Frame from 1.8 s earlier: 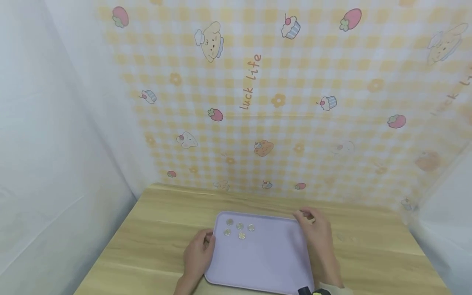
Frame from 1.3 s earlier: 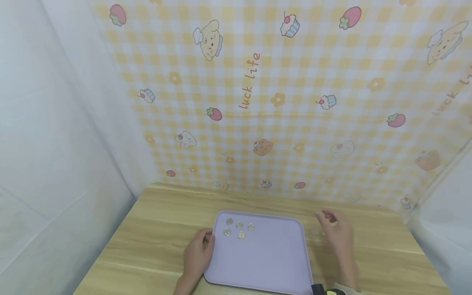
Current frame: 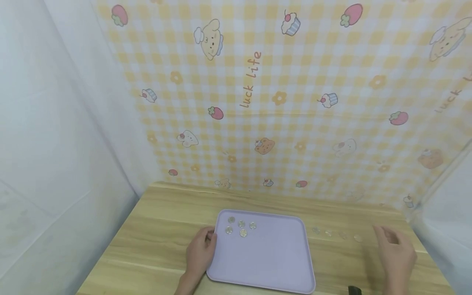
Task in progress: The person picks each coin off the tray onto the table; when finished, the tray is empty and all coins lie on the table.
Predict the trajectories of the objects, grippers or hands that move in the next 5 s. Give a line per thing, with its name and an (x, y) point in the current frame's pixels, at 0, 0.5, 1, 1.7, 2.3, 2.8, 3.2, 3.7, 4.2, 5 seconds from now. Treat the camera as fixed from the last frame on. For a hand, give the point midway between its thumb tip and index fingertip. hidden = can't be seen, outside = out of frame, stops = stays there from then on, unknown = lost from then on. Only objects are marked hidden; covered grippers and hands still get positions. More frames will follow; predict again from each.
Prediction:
right hand: (379, 226) (377, 233) (375, 241) (375, 243) (377, 241) (375, 238) (375, 240) (383, 239) (362, 230) (328, 217)

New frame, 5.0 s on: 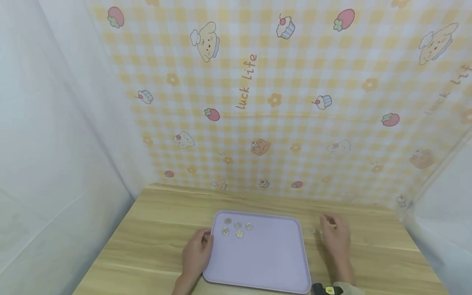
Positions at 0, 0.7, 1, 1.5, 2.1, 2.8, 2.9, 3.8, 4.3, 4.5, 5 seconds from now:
right hand: (323, 218) (299, 216) (287, 217) (260, 222) (239, 228) (244, 229) (244, 229) (247, 235) (250, 235) stops

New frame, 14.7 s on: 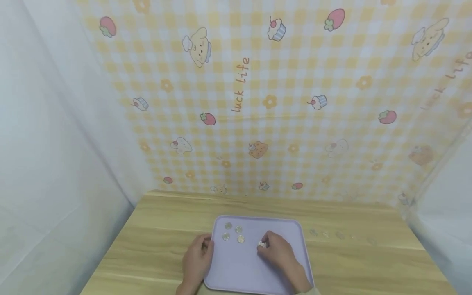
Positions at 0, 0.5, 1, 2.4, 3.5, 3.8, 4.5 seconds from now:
right hand: (258, 248) (258, 250) (258, 256) stops

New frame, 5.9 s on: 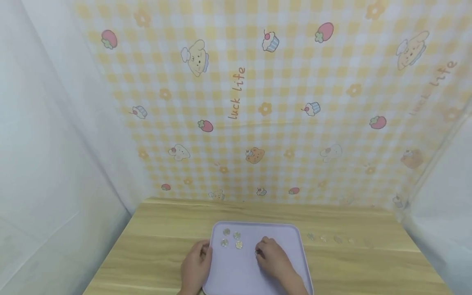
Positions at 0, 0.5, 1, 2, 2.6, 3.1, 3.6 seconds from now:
silver coin: (259, 252) (258, 253) (257, 253) (258, 255) (257, 256) (257, 257) (274, 244)
right hand: (254, 257) (255, 259) (256, 259) (252, 261) (253, 263) (254, 261) (269, 247)

